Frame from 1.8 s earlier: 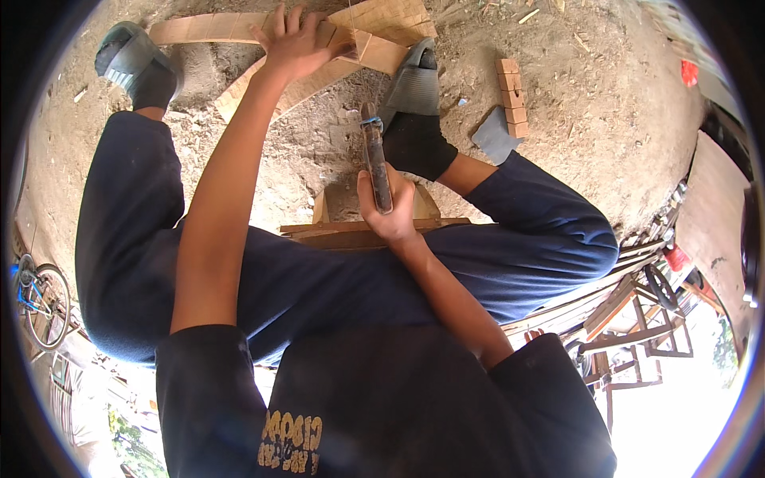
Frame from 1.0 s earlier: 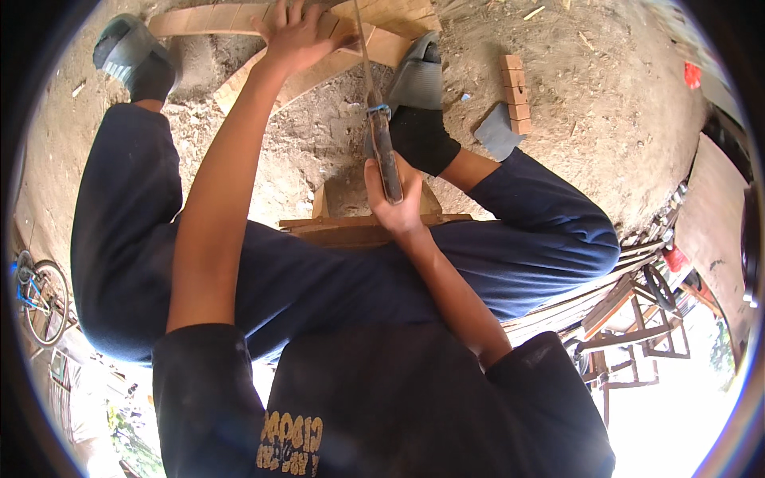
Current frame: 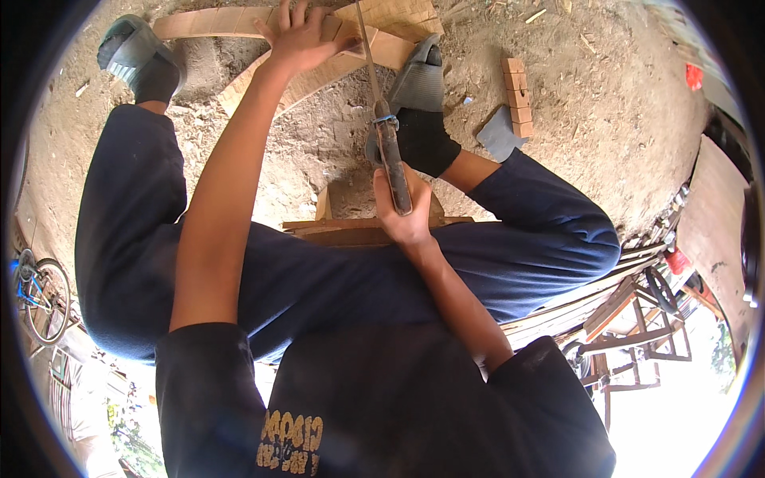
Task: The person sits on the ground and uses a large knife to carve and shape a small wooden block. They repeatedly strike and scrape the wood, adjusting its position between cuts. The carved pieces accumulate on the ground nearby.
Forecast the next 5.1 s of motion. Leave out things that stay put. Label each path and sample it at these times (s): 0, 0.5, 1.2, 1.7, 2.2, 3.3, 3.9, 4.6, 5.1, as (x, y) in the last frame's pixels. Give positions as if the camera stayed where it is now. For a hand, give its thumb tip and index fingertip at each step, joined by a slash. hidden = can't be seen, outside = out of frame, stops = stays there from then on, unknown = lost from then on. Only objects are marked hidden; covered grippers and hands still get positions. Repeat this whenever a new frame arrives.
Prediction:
hand saw with dark handle: (381, 110) (379, 86) (383, 112) (386, 110) (386, 131) (388, 133) (392, 147) (393, 116) (384, 93)
left hand: (336, 41)/(323, 18) (342, 41)/(327, 14) (334, 29)/(318, 8) (337, 37)/(326, 12) (336, 32)/(314, 8) (333, 33)/(313, 7) (326, 36)/(313, 7) (330, 37)/(314, 7) (338, 32)/(322, 7)
right hand: (374, 169)/(380, 179) (373, 153)/(378, 162) (376, 176)/(382, 185) (381, 177)/(388, 190) (383, 187)/(387, 194) (384, 195)/(391, 206) (388, 215)/(394, 222) (387, 185)/(395, 196) (381, 158)/(385, 168)

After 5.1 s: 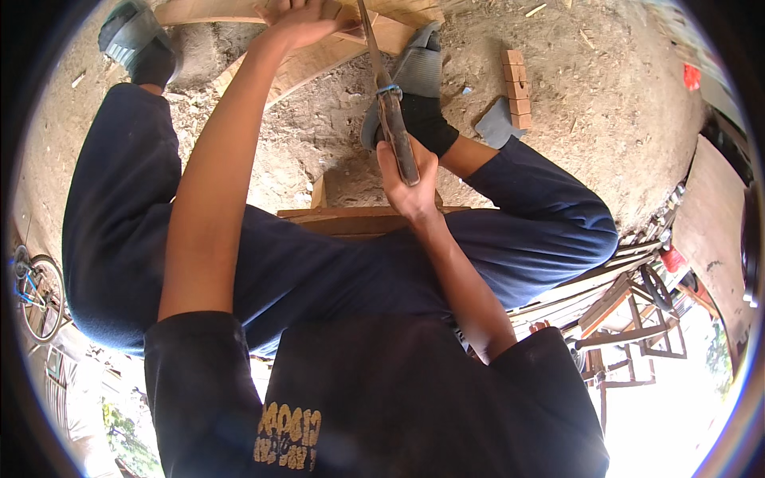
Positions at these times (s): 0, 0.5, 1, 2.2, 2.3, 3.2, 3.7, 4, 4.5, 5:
hand saw with dark handle: (384, 80) (381, 68) (378, 88) (375, 52) (374, 55) (376, 77) (378, 66) (381, 76) (373, 64) (375, 79)
right hand: (380, 146)/(384, 156) (375, 136)/(381, 149) (373, 145)/(377, 154) (367, 126)/(371, 135) (367, 129)/(372, 137) (369, 134)/(372, 143) (373, 134)/(377, 146) (372, 136)/(378, 148) (368, 132)/(374, 143) (369, 141)/(374, 151)

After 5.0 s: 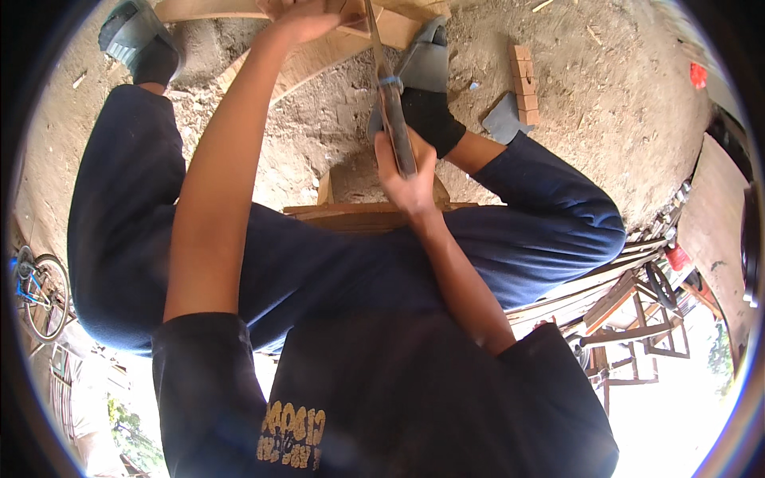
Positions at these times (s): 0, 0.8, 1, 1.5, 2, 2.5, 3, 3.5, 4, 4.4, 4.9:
hand saw with dark handle: (384, 73) (388, 82) (380, 54) (389, 77) (384, 52) (385, 64) (384, 79) (385, 45) (383, 50) (384, 64) (395, 96)
long curved wooden piece with saw cuts: (282, 7) (285, 6) (270, 10) (285, 6) (276, 8) (280, 7) (278, 7) (252, 10) (267, 7) (355, 18) (363, 16)
left hand: (341, 11)/outside (340, 3)/outside (341, 7)/outside (340, 1)/outside (342, 5)/outside (341, 6)/outside (340, 3)/outside (340, 6)/outside (346, 42)/outside (344, 36)/outside (355, 29)/outside
right hand: (378, 136)/(382, 146) (381, 139)/(386, 150) (375, 126)/(381, 138) (382, 133)/(385, 144) (378, 124)/(381, 135) (376, 127)/(383, 139) (379, 139)/(383, 147) (377, 117)/(383, 130) (378, 112)/(382, 124) (378, 134)/(382, 142) (390, 151)/(394, 161)

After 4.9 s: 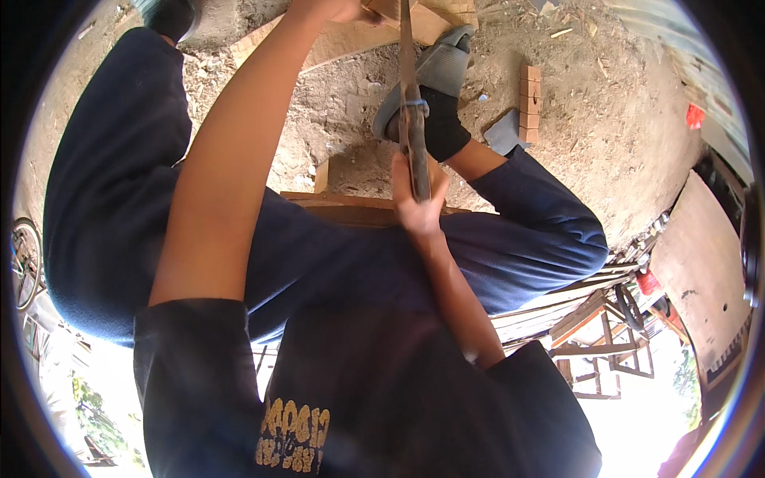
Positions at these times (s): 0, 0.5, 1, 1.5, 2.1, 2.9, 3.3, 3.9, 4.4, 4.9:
hand saw with dark handle: (411, 94) (417, 96) (408, 59) (432, 85) (459, 102) (427, 120) (434, 113) (430, 126) (434, 126) (430, 93)
long curved wooden piece with saw cuts: (382, 10) (385, 8) (365, 10) outside outside outside outside outside stops
left hand: (371, 21)/outside (371, 20)/outside (355, 19)/outside (359, 14)/outside (360, 22)/outside (375, 23)/outside (369, 24)/outside (366, 24)/outside (372, 24)/outside (364, 23)/outside
right hand: (398, 148)/(400, 159) (402, 144)/(404, 158) (398, 128)/(399, 141) (427, 149)/(428, 160) (461, 170)/(458, 171) (421, 187)/(451, 148) (431, 178)/(453, 141) (428, 189)/(449, 155) (431, 183)/(455, 150) (426, 158)/(448, 126)

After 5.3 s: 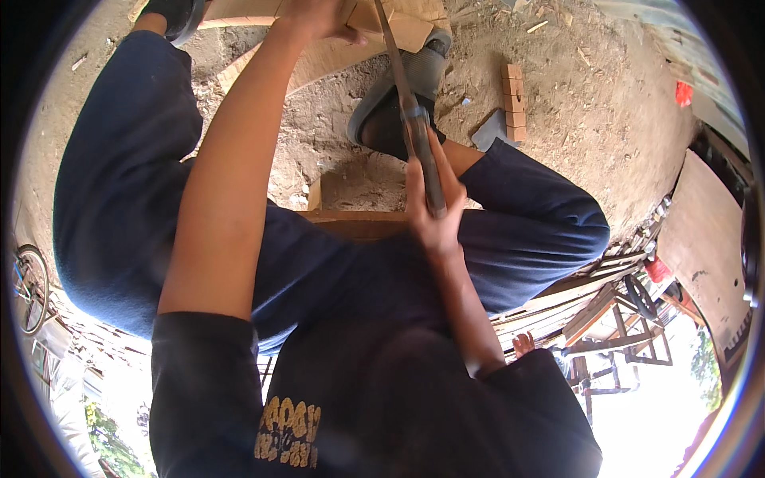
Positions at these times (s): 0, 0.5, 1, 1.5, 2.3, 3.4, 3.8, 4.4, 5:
hand saw with dark handle: (410, 104) (404, 64) (404, 59) (411, 81) (408, 84) (400, 48) (401, 51) (417, 122) (409, 48)
right hand: (410, 163)/(430, 130) (405, 131)/(425, 100) (407, 122)/(426, 95) (413, 137)/(432, 107) (406, 139)/(428, 107) (399, 121)/(418, 94) (402, 120)/(421, 91) (411, 169)/(434, 135) (404, 116)/(424, 92)

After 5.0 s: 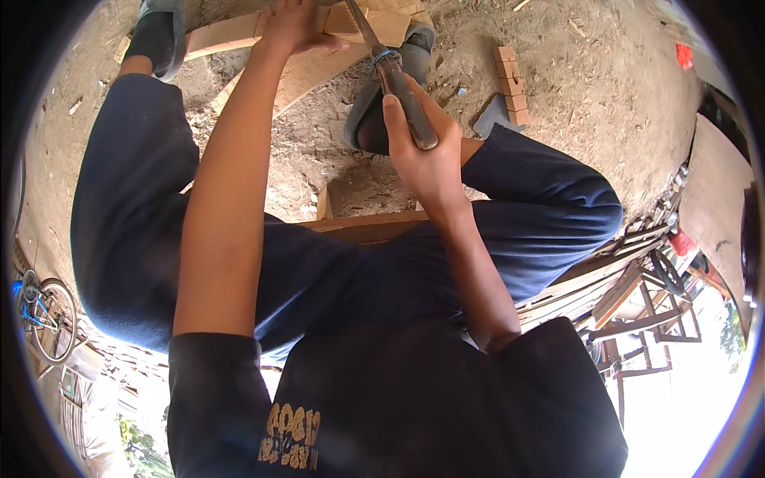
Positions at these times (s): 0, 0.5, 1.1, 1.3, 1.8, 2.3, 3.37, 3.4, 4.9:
hand saw with dark handle: (380, 50) (387, 78) (394, 89) (375, 62) (399, 110) (384, 81) (412, 123) (411, 122) (392, 82)
left hand: (330, 50)/outside (335, 52)/outside (334, 48)/outside (326, 49)/outside (330, 44)/(305, 2) (326, 47)/(298, 6) (328, 43)/outside (327, 44)/outside (340, 50)/(311, 10)
right hand: (387, 119)/(405, 91) (397, 136)/(411, 103) (403, 152)/(419, 114) (377, 126)/(396, 89) (399, 162)/(419, 125) (385, 145)/(410, 105) (419, 182)/(436, 145) (416, 175)/(433, 137) (403, 140)/(417, 105)

